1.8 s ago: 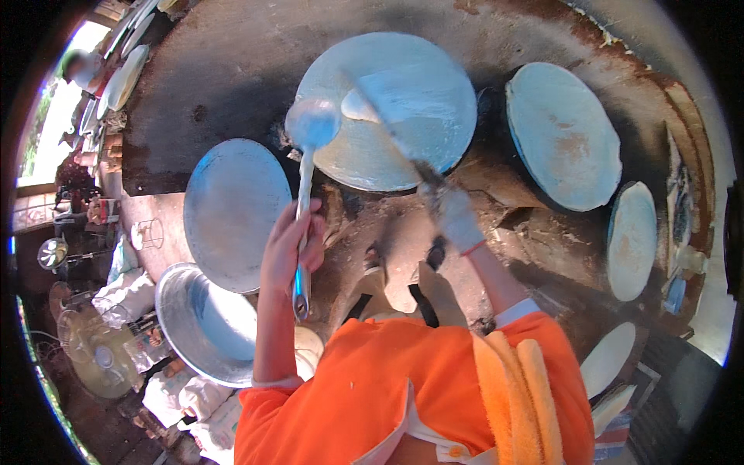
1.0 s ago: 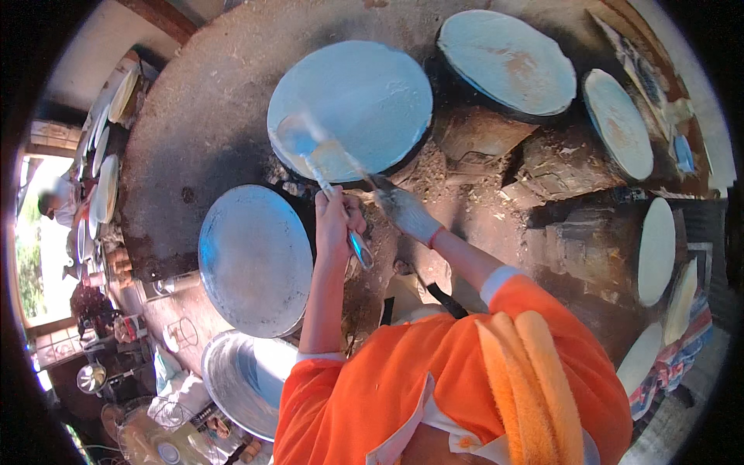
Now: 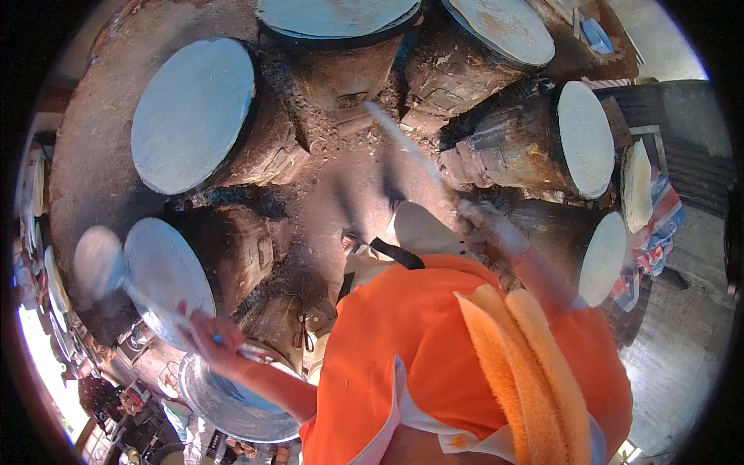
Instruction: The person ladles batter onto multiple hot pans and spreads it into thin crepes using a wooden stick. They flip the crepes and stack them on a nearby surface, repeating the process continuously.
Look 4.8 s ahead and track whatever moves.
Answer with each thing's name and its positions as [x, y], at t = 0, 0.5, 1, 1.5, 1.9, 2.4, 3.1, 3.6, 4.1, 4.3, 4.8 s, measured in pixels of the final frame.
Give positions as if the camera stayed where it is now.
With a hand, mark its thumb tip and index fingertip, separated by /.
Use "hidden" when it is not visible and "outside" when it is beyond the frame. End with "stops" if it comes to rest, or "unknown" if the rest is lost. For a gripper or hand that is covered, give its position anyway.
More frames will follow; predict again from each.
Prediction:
metal ladle: [142, 296] [217, 133] [190, 161] [235, 62] [224, 66] [225, 37] outside outside [516, 21] [525, 37] [372, 137]
long wooden spreading stick: [421, 159] [446, 122] [406, 142] [250, 105] [243, 102] [239, 69] outside [386, 7] [511, 46] [525, 67] [363, 161]
crepe with large brown patch: [337, 14] [337, 14] [337, 14] [337, 14] [329, 19] outside [478, 33] [560, 55] [658, 183] [638, 180] hidden
left hand: [188, 323]/[178, 305] [247, 177]/[247, 155] [225, 192]/[219, 180] [280, 96]/[262, 91] [264, 91]/[250, 89] [247, 58]/[239, 55] outside [404, 8]/[393, 1] [522, 49]/[504, 38] [535, 70]/[515, 56] [425, 175]/[405, 163]
right hand: [462, 203]/[459, 215] [472, 138]/[468, 144] [424, 152]/[413, 146] [381, 22]/outside outside outside [538, 50]/[545, 59] [614, 80]/[614, 88] [656, 169]/[658, 171] [627, 165]/[628, 166] [470, 159]/[461, 134]

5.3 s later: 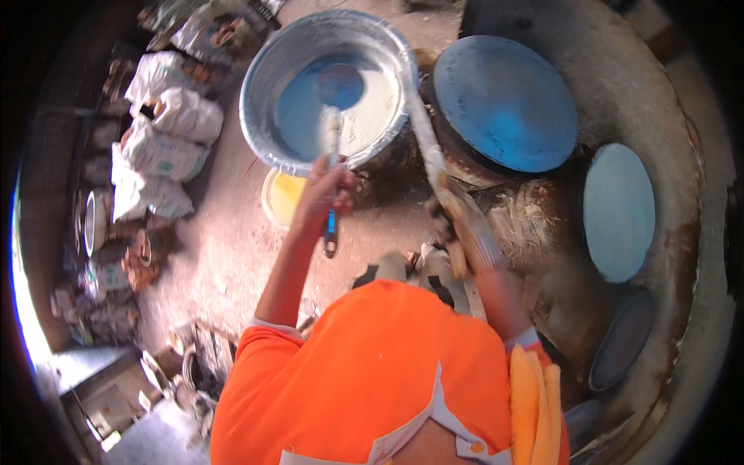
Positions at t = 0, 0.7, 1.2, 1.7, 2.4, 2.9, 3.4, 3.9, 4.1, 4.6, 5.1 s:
metal ladle: [334, 139] [356, 117] outside [238, 38] [598, 271] [563, 455] [561, 440] [576, 438] [599, 416] [581, 429] [597, 423]
long wooden spreading stick: [430, 157] [379, 121] outside [291, 21] [551, 319] [536, 450] [535, 448] [531, 456] [550, 447] [549, 447] [558, 434]
left hand: [345, 165]/[347, 161] [360, 132]/[356, 136] outside [229, 65]/[241, 64] [571, 266]/[568, 269] [559, 451]/[555, 449] [565, 420]/[564, 431] [579, 422]/[579, 430] [592, 405]/[597, 410] [574, 416]/[580, 419] [588, 415]/[596, 414]
right hand: [442, 199]/[435, 208] [393, 147]/[397, 146] outside [344, 72]/[349, 52] [506, 347]/[508, 341] [514, 430]/[516, 434] [520, 439]/[519, 440] [522, 444]/[516, 447] [536, 438]/[533, 441] [533, 442]/[534, 445] [536, 435]/[537, 434]

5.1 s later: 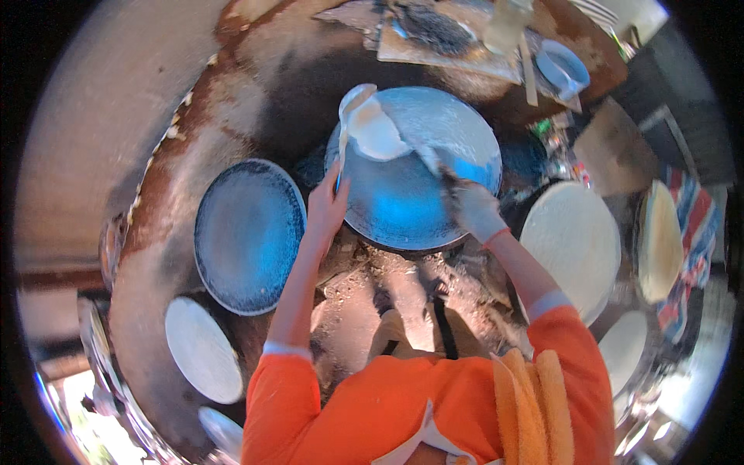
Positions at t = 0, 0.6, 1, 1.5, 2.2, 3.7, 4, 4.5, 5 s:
metal ladle: [344, 139] [326, 226] [304, 241] [242, 252] [291, 267] [352, 221] [361, 219] [364, 184] [345, 225]
long wooden spreading stick: [424, 151] [384, 174] [420, 231] [348, 210] [387, 238] [474, 201] [437, 201] [446, 194] [398, 206]
left hand: [344, 187]/[335, 165] [329, 286]/[319, 256] [307, 324]/[298, 288] [266, 311]/[250, 277] [319, 332]/[298, 291] [340, 262]/[354, 236] [352, 254]/[361, 229] [359, 207]/[360, 209] [324, 241]/[343, 236]
right hand: [447, 204]/[448, 191] [424, 218]/[420, 206] [468, 298]/[459, 292] [343, 258]/[345, 258] [398, 289]/[396, 284] [454, 255]/[461, 242] [440, 260]/[441, 255] [433, 264]/[435, 259] [398, 252]/[395, 246]

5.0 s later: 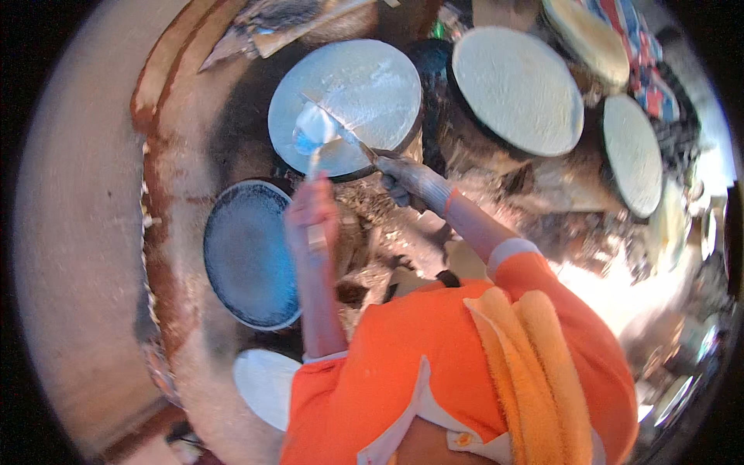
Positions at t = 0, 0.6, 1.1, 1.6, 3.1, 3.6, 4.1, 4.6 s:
metal ladle: [314, 165] [233, 246] [222, 245] [233, 357] [297, 338] [232, 384] [291, 417] [294, 398]
long wooden spreading stick: [352, 137] [288, 187] [270, 208] [246, 233] [262, 274] [272, 317] [289, 305] [282, 300]
left hand: [305, 189]/[318, 175] [258, 281]/[248, 276] [248, 275]/[235, 270] [255, 368]/[254, 357] [342, 357]/[320, 358] [281, 401]/[271, 388] [342, 424]/[321, 417] [341, 408]/[326, 399]
right hand: [377, 169]/[374, 172] [336, 224]/[332, 215] [318, 234]/[313, 227] [290, 241]/[289, 232] [305, 248]/[295, 247] [332, 312]/[334, 312] [329, 329]/[330, 327] [318, 306]/[325, 308]

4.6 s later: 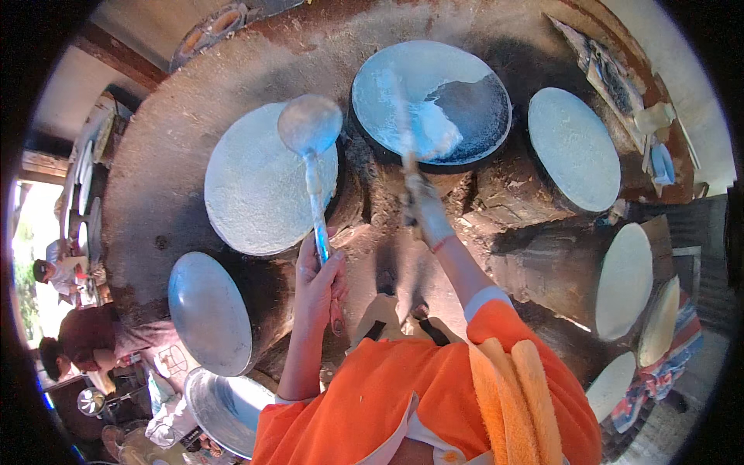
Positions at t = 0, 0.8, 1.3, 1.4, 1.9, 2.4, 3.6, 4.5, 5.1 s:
metal ladle: [315, 192] [376, 183] [404, 174] [419, 168] [443, 154] [429, 126] [398, 152] [396, 142] [411, 101]
long wooden spreading stick: [407, 139] [456, 169] [477, 151] [445, 169] [485, 151] [499, 102] [503, 116] [496, 142] [427, 142]
left hand: [338, 258]/[333, 234] [404, 232]/[392, 213] [420, 218]/[413, 195] [428, 214]/[421, 190] [455, 199]/[445, 179] [425, 168]/[426, 155] [403, 192]/[405, 176] [400, 171]/[397, 164] [392, 130]/[407, 130]
right hand: [419, 181]/[413, 189] [470, 210]/[465, 217] [497, 195]/[497, 207] [489, 219]/[487, 222] [512, 196]/[506, 191] [501, 158]/[504, 154] [491, 171]/[487, 172] [489, 189]/[484, 180] [464, 184]/[456, 169]

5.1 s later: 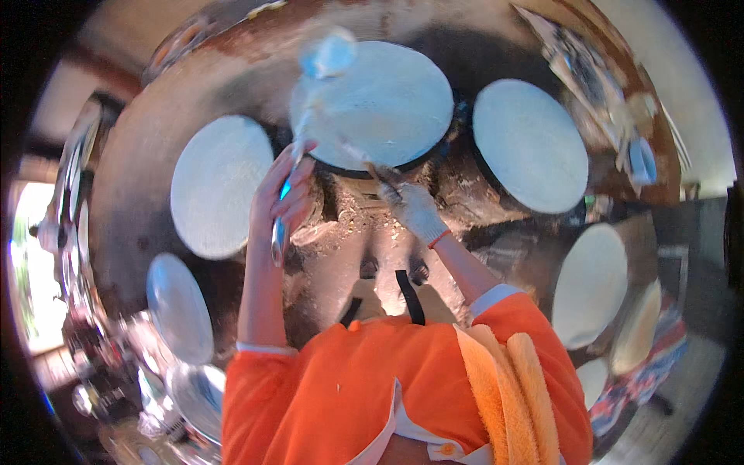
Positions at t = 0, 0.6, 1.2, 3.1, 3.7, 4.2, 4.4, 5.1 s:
metal ladle: [302, 130] [520, 155] [557, 178] [544, 255] [392, 299] [206, 386] [234, 433] [272, 409]
long wooden spreading stick: [355, 153] [483, 198] [525, 221] [531, 280] [390, 308] [209, 330] [190, 328] [222, 396]
pale round crepe: [589, 286] [589, 286] [589, 286] [642, 293] [634, 347] hidden hidden hidden
left hand: [288, 161]/[301, 159] [481, 203]/[498, 188] [522, 236]/[529, 217] [530, 285]/[532, 275] [408, 333]/[405, 310] [228, 402]/[223, 393] [246, 440]/[242, 433] [289, 417]/[288, 417]
right hand: [396, 190]/[387, 176] [511, 290]/[508, 282] [548, 226]/[547, 215] [638, 334]/[636, 332] [564, 293]/[560, 281] [275, 352]/[258, 342] [238, 345]/[236, 337] [236, 399]/[240, 390]

